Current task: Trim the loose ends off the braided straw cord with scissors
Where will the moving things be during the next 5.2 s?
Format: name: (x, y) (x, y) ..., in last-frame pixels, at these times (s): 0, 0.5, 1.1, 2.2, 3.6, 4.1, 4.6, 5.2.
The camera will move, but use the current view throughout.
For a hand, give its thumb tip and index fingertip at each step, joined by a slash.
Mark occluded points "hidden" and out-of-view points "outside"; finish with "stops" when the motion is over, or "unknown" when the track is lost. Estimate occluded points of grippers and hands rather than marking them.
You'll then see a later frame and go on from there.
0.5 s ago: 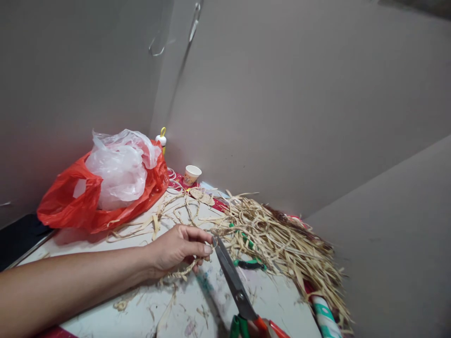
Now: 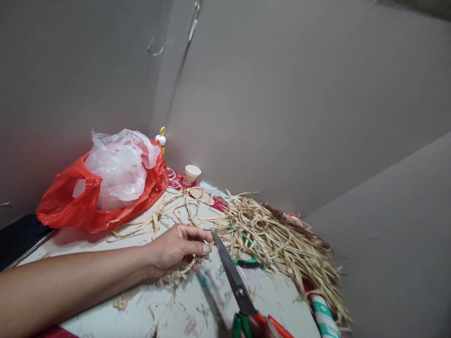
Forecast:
scissors with orange and green handles: hidden (283, 280) (276, 213) hidden (232, 264) (230, 265) (231, 265) (240, 265)
braided straw cord: (203, 253) (197, 260) (223, 245) (198, 241) (198, 241) (197, 242) (198, 241) (200, 239)
left hand: (215, 251)/(212, 244) (217, 249)/(219, 248) (221, 257)/(221, 249) (203, 235)/(202, 231) (203, 241)/(200, 234) (201, 241)/(200, 233) stops

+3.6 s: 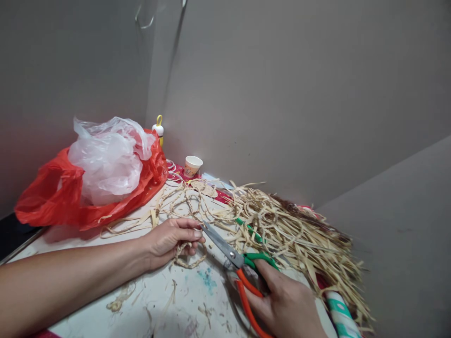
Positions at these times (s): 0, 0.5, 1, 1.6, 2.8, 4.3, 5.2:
scissors with orange and green handles: (236, 260) (234, 261) (235, 261) (245, 261) (240, 258) (253, 215) (285, 219)
braided straw cord: (197, 237) (197, 237) (197, 236) (200, 235) (199, 234) (217, 244) (216, 236)
left hand: (203, 237)/(200, 229) (201, 236)/(200, 228) (201, 235)/(201, 227) (202, 233)/(203, 226) (203, 231)/(205, 224) (217, 249)/(218, 248) (215, 249)/(215, 230)
right hand: (239, 279)/(251, 272) (236, 281)/(246, 278) (235, 279)/(248, 276) (244, 280)/(254, 279) (243, 277)/(258, 270) (224, 236)/(233, 231) (242, 229)/(253, 231)

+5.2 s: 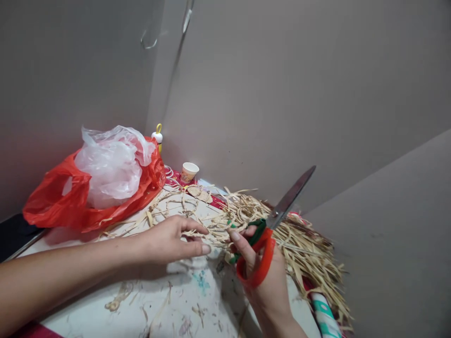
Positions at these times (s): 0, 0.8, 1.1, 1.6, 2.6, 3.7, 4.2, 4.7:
scissors with orange and green handles: (271, 223) (287, 235) (278, 224) (261, 213) (239, 259) (236, 263) (236, 266) (261, 254)
braided straw cord: (210, 238) (220, 249) (219, 249) (207, 236) (198, 235) (198, 236) (196, 238) (201, 235)
left hand: (209, 250)/(210, 234) (215, 256)/(214, 259) (214, 254)/(214, 256) (206, 238)/(204, 236) (202, 236)/(200, 230) (201, 237)/(199, 233) (202, 238)/(198, 235) (203, 238)/(201, 233)
right hand: (234, 233)/(244, 234) (239, 236)/(252, 240) (238, 232)/(249, 233) (249, 225)/(252, 241) (241, 277)/(253, 273) (238, 283)/(252, 283) (241, 286)/(256, 285) (240, 266)/(249, 270)

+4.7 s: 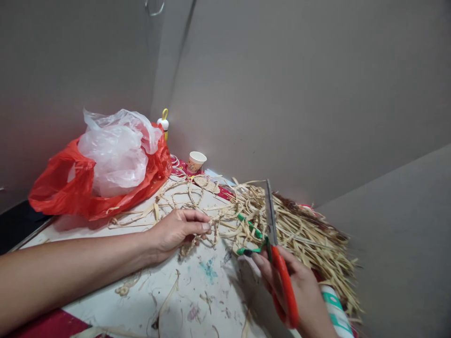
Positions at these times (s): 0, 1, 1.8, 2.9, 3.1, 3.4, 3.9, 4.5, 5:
scissors with orange and green handles: (273, 246) (373, 212) (277, 209) (246, 250) (246, 251) stops
braided straw cord: (211, 225) (230, 212) (224, 238) (202, 226) (203, 227) (203, 228) stops
left hand: (212, 229)/(210, 223) (204, 210)/(208, 207) (223, 239)/(218, 236) (211, 223)/(212, 219) (212, 224)/(211, 222) (211, 225)/(210, 223) (209, 224)/(209, 221) (208, 222)/(210, 218) (208, 226)/(211, 220)
right hand: (251, 257)/(258, 261) (295, 209)/(308, 215) (242, 220)/(247, 218) (246, 266)/(264, 266) (247, 269)/(265, 270) (248, 272)/(265, 274) (245, 271)/(261, 277) (243, 273)/(258, 271) (245, 269)/(264, 271)

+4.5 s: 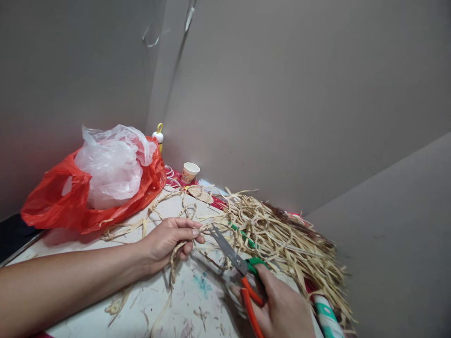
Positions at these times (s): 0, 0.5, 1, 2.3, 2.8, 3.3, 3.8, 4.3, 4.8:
scissors with orange and green handles: (241, 267) (239, 265) (274, 260) (246, 221) (254, 221) (276, 222) (266, 237) (278, 245) (283, 228)
braided straw cord: (194, 238) (193, 240) (196, 238) (217, 255) (219, 256) (221, 258) (208, 248) (211, 245) (221, 250)
left hand: (201, 233)/(203, 229) (201, 237)/(204, 231) (198, 238)/(202, 233) (219, 275)/(224, 273) (216, 273)/(217, 263) (216, 272)/(215, 262) (209, 248)/(205, 245) (206, 249)/(208, 251) (220, 254)/(219, 263)
right hand: (237, 286)/(252, 283) (239, 281)/(257, 283) (249, 269)/(256, 274) (221, 236)/(228, 236) (228, 234)/(236, 235) (242, 235)/(251, 234) (246, 245)/(249, 249) (248, 265)/(251, 261) (240, 239)/(252, 238)

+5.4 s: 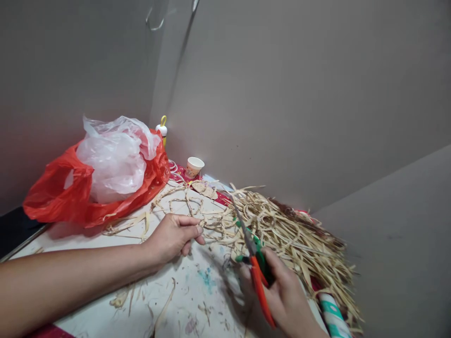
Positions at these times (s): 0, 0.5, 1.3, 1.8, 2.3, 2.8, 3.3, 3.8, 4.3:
scissors with orange and green handles: (252, 253) (248, 263) (246, 268) (246, 274) (277, 261) (244, 192) (260, 161) (385, 167) outside
braided straw cord: (202, 225) (206, 229) (204, 231) (204, 232) (202, 218) (208, 213) (217, 206) (247, 190) (307, 188)
left hand: (206, 228)/(207, 231) (207, 234)/(209, 230) (208, 236)/(211, 237) (209, 239)/(211, 240) (206, 225)/(203, 225) (209, 228)/(206, 212) (208, 212)/(207, 213) (206, 204)/(204, 197) (192, 183)/(186, 189)
right hand: (239, 269)/(250, 264) (251, 285)/(260, 277) (253, 293)/(273, 293) (252, 299)/(273, 304) (253, 270)/(266, 277) (218, 199)/(225, 200) (236, 172)/(247, 174) (328, 170)/(339, 178) outside

